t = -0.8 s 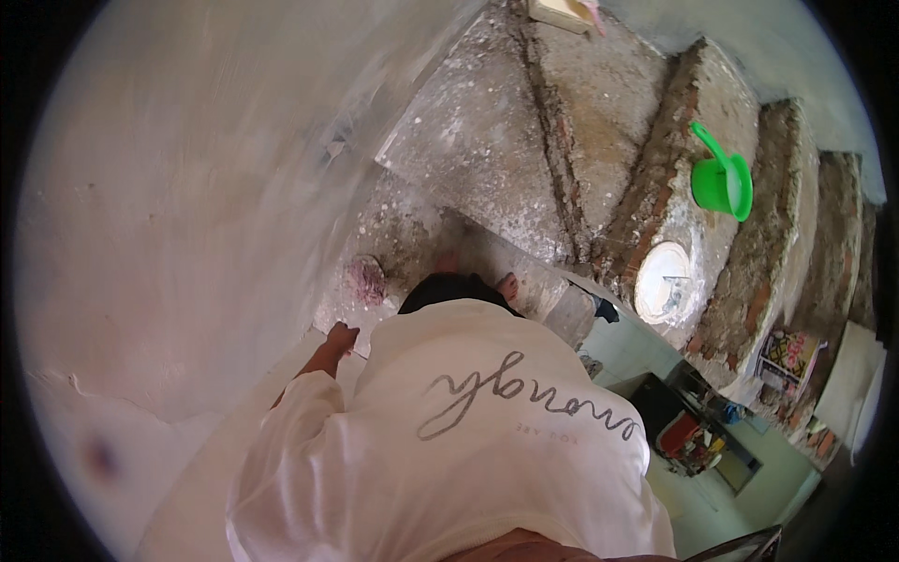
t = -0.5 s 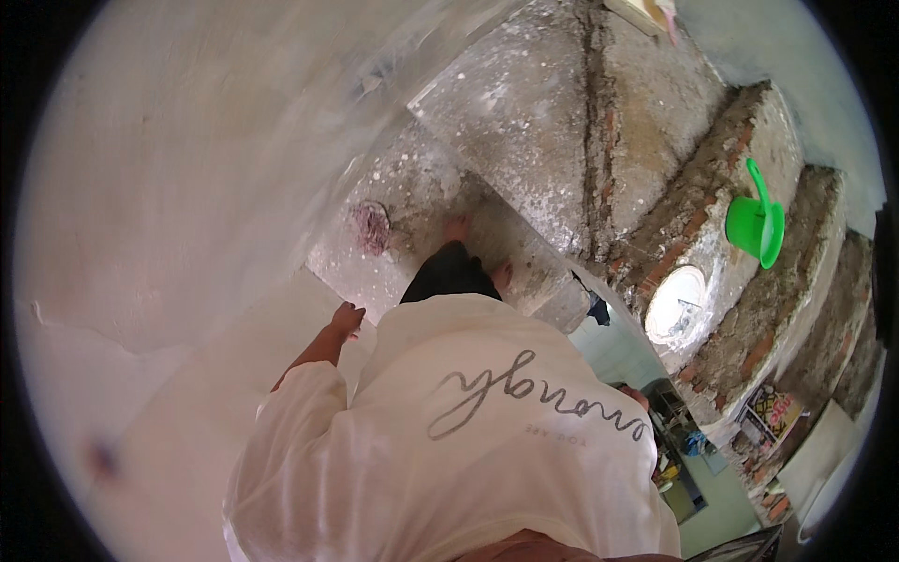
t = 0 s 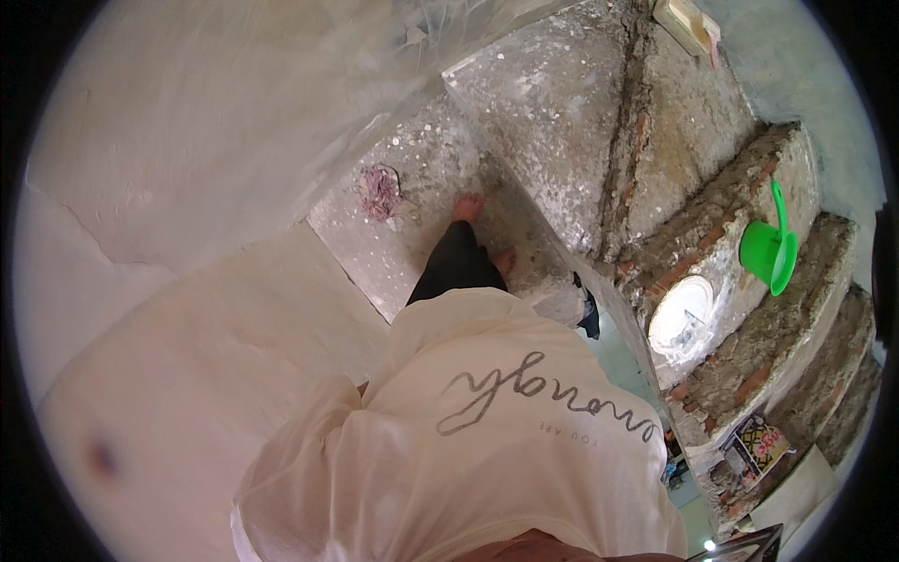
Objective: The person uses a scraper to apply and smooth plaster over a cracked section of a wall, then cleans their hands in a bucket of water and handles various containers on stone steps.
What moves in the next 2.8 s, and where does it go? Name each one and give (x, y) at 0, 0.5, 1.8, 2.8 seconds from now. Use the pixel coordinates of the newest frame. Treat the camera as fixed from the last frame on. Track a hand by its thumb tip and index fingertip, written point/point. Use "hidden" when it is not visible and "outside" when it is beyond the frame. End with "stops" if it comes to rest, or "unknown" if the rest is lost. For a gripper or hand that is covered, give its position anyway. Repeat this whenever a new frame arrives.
left hand: (379, 356)/(373, 365) (385, 352)/(373, 360) (336, 209)/(299, 197) (337, 280)/(312, 271)
right hand: (622, 377)/(619, 383) (613, 376)/(612, 380) (571, 367)/(575, 364) (670, 61)/(657, 67)

